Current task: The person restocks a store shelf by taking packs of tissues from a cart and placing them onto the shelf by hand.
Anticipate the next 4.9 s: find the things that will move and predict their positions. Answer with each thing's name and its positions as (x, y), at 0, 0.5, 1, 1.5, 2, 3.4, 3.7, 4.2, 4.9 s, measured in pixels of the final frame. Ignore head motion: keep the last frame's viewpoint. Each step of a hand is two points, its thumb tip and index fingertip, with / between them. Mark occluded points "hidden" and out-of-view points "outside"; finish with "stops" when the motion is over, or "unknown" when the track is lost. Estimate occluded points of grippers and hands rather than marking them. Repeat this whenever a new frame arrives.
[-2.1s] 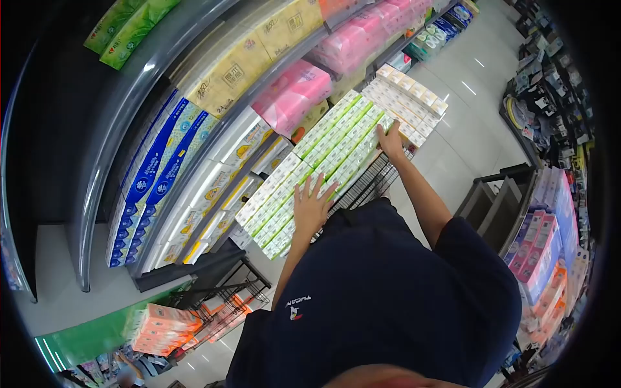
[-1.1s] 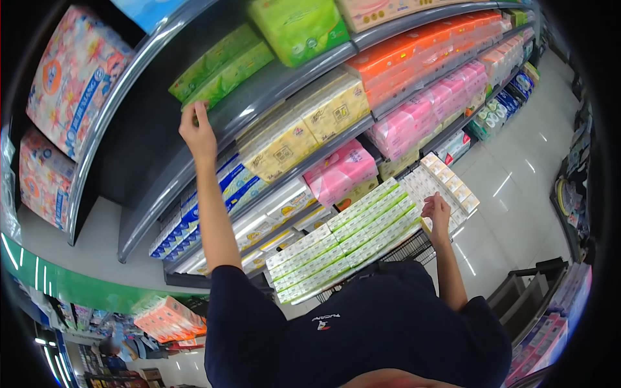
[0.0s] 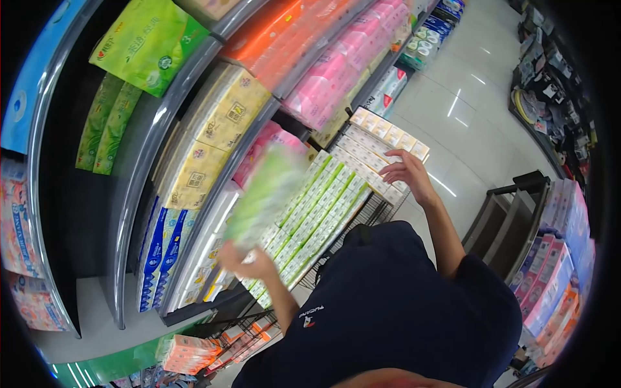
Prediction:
long green tissue pack: (264, 197) (374, 170) (376, 168) (363, 166) (361, 171) (369, 163) (366, 168) (361, 170) (360, 170)
left hand: (244, 241)/(230, 244) (343, 187)/(320, 170) (338, 190)/(319, 176) (339, 190)/(319, 176) unknown
right hand: (404, 153)/(386, 157) (416, 168)/(412, 168) (407, 178)/(405, 173) (396, 205)/(384, 179) (394, 206)/(384, 174) (400, 200)/(387, 175) (403, 196)/(394, 171) (400, 205)/(390, 172) (399, 181)/(394, 167)

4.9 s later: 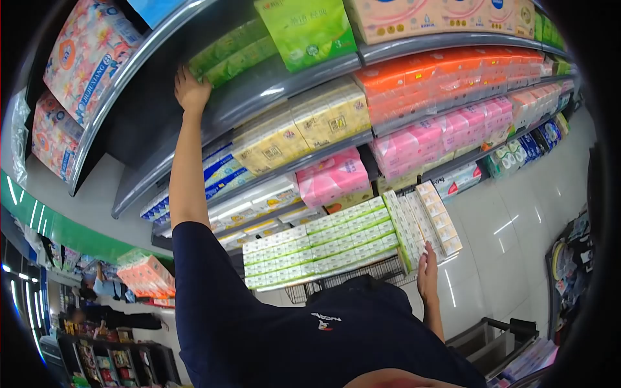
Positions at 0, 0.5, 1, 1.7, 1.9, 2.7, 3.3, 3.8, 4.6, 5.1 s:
long green tissue pack: (229, 46) (227, 46) (211, 58) (330, 244) (364, 258) (413, 221) (413, 219) (414, 224) stops
long green tissue pack: (240, 62) (240, 62) (240, 62) (240, 62) (240, 62) (240, 62) (240, 62) (240, 62) (241, 60) (194, 92)
left hand: (204, 75)/(186, 63) (199, 73)/(179, 66) (180, 91)/(167, 81) (297, 247)/(292, 228) (338, 262)/(337, 240) (349, 250)/(341, 226) (349, 250)/(341, 226) (319, 219)/(315, 201) (211, 93)/(199, 70) (161, 124)/(150, 112)
right hand: (424, 257)/(427, 244) (426, 263)/(430, 251) (428, 262)/(436, 252) (370, 262)/(383, 228) (395, 275)/(398, 253) (417, 239)/(425, 233) (412, 229)/(419, 216) (421, 226)/(427, 212) (443, 248)/(447, 239) (442, 247)/(445, 236)

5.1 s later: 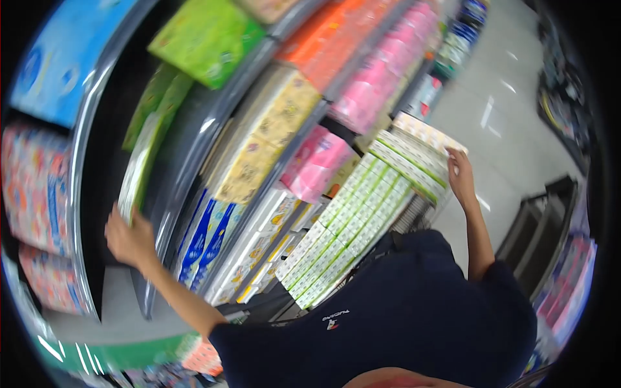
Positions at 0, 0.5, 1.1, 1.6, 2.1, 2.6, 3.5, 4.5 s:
long green tissue pack: (144, 163) (334, 215) (440, 143) (429, 150) (422, 146) stops
long green tissue pack: (146, 104) (146, 104) (146, 104) (146, 104) (146, 104) (146, 104) (151, 98) (187, 162)
left hand: (131, 210)/(115, 205) (278, 254)/(252, 234) (374, 207)/(355, 191) unknown
right hand: (451, 160)/(447, 150) (410, 206)/(412, 140) (469, 169)/(477, 157) (460, 169)/(462, 164) (453, 166)/(456, 159) (478, 170)/(475, 167) (483, 178)/(484, 173) (467, 167)/(462, 164)

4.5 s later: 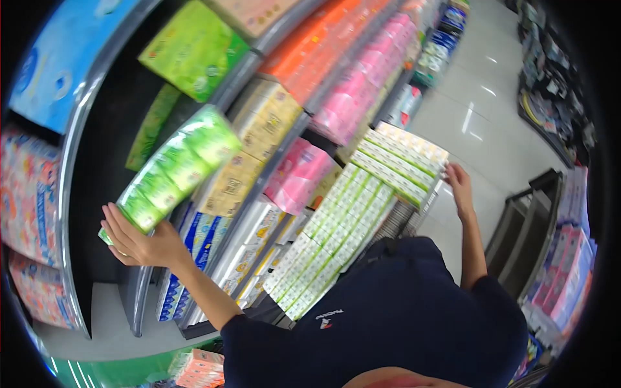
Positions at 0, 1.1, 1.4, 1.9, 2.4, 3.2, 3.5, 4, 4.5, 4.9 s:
long green tissue pack: (175, 173) (419, 140) (414, 139) (422, 126) (423, 132) (412, 140) (409, 140) (410, 140) (404, 138) (409, 138)
left hand: (143, 206)/(115, 202) (367, 218)/(350, 201) stops
right hand: (448, 169)/(443, 167) (439, 164)/(449, 145) (439, 167)/(444, 146) (453, 134)/(450, 134) (461, 138)/(447, 149) (418, 143)/(414, 126) (414, 144)/(408, 127) (414, 126)/(409, 122) (410, 146)/(409, 126) (395, 165)/(388, 135)

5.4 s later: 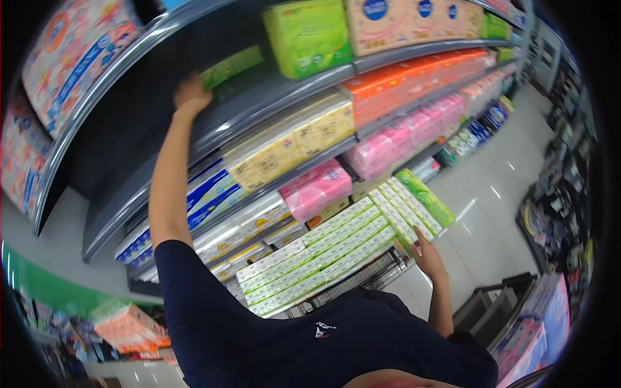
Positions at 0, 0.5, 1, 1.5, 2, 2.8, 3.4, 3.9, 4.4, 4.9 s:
long green tissue pack: (231, 67) (227, 71) (222, 73) (223, 105) (232, 101) stops
left hand: (208, 89)/(196, 77) (194, 97)/(187, 78) (194, 98)/(187, 85) (180, 123)/(188, 115) (190, 118)/(200, 110) (189, 132)/(175, 114) (324, 246)/(311, 220) (336, 263)/(331, 243) (336, 262)/(332, 243) unknown
right hand: (411, 250)/(417, 226) (418, 263)/(427, 242) (411, 263)/(419, 244) (400, 244)/(403, 226) (399, 254)/(402, 237) (402, 267)/(403, 260) (407, 273)/(407, 262) (439, 247)/(444, 235) (436, 219)/(449, 204) (456, 207)/(452, 210)

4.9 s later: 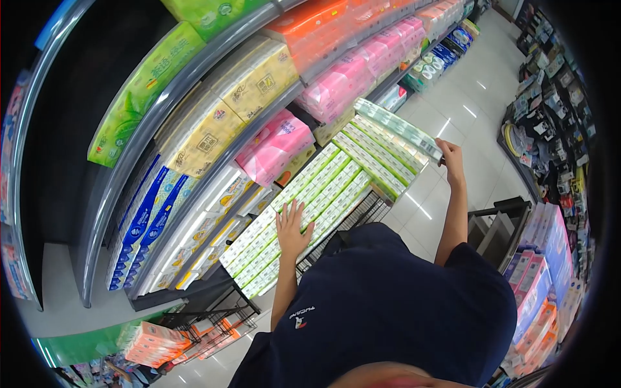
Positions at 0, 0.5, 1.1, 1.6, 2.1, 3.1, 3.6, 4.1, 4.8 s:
long green tissue pack: (398, 129) (332, 189) (313, 211) (311, 203) (293, 200) (111, 108) (126, 86) (130, 81) (131, 79)
right hand: (436, 142)/(432, 145) (382, 179)/(374, 153) (354, 198)/(335, 177) (345, 189)/(335, 172) (348, 188)/(338, 159) (368, 180)/(365, 161) (366, 185)/(362, 171) (371, 185)/(368, 174) (375, 182)/(373, 172)

